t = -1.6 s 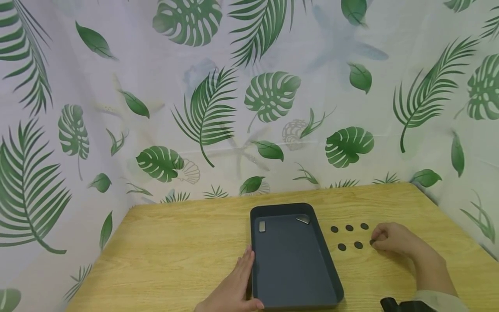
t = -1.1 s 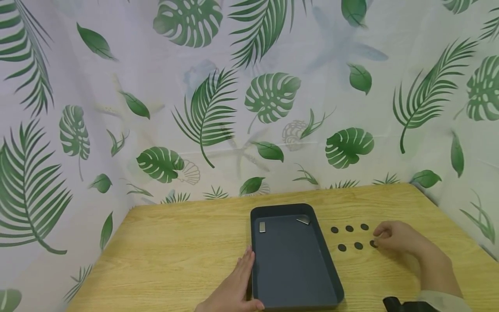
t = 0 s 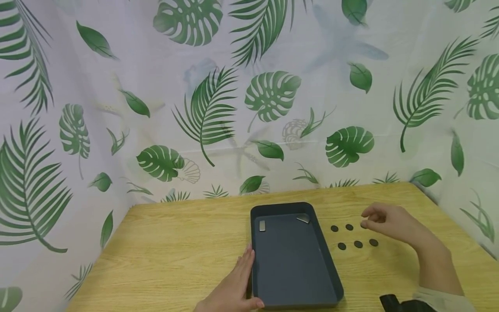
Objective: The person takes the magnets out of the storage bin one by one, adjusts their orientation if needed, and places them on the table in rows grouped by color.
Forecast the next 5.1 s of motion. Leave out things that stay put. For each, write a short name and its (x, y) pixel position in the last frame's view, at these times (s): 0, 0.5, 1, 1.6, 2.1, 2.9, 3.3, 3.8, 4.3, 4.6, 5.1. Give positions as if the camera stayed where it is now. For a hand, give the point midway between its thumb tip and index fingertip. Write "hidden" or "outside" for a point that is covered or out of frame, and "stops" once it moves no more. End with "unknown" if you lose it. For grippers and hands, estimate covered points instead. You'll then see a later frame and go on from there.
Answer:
rectangular silver magnet: (262, 225) (262, 225) (262, 225) (262, 225) (262, 225) (262, 225) (262, 226) (264, 229) (267, 233) (267, 236) (269, 232)
right hand: (358, 215) (336, 214) (307, 212) (288, 208) (277, 211) (266, 216) (268, 220) (269, 223) (275, 228) (277, 232) (273, 226)

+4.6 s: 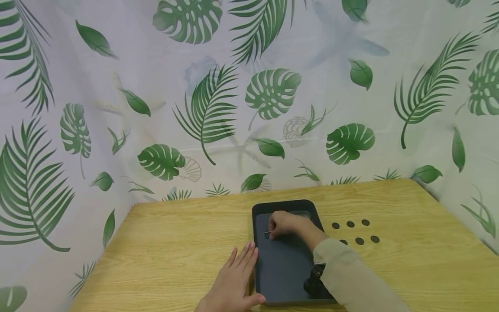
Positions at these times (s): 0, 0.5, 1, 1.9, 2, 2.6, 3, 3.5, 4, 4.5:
rectangular silver magnet: (268, 234) (270, 229) (274, 231) (270, 234) (269, 235) (275, 225) (281, 231) (300, 234) (319, 235) (340, 240)
right hand: (278, 229) (274, 224) (279, 228) (274, 230) (274, 230) (280, 219) (285, 225) (303, 228) (319, 229) (339, 233)

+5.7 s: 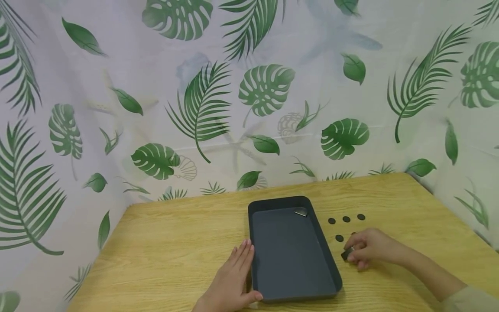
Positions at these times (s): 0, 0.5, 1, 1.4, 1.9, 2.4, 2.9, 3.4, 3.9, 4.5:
right hand: (346, 245) (347, 248) (350, 250) (350, 250) (350, 250) (350, 250) (350, 250) (347, 241) (339, 232) (328, 215)

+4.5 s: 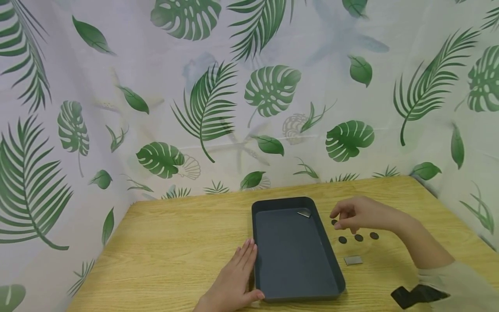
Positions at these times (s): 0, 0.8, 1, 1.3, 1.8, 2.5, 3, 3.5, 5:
rectangular silver magnet: (304, 212) (304, 212) (304, 212) (304, 212) (303, 213) (300, 215) (290, 218) (283, 223) (281, 226)
right hand: (333, 217) (310, 205) (308, 203) (305, 205) (306, 209) (306, 209) (294, 214) (289, 218) (287, 220)

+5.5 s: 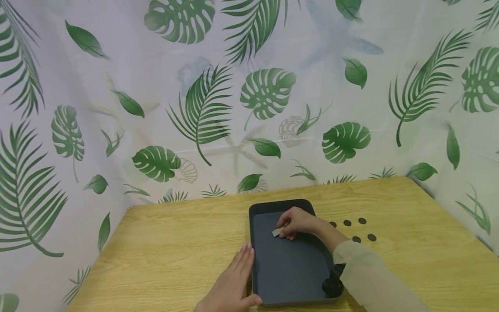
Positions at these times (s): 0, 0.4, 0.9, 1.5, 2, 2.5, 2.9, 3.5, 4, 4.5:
rectangular silver magnet: (278, 231) (276, 233) (276, 235) (271, 231) (268, 235) (272, 239) (279, 243) (301, 244) (322, 236) (342, 232)
right hand: (284, 226) (283, 227) (281, 229) (278, 225) (275, 228) (279, 233) (286, 236) (306, 237) (325, 231) (343, 225)

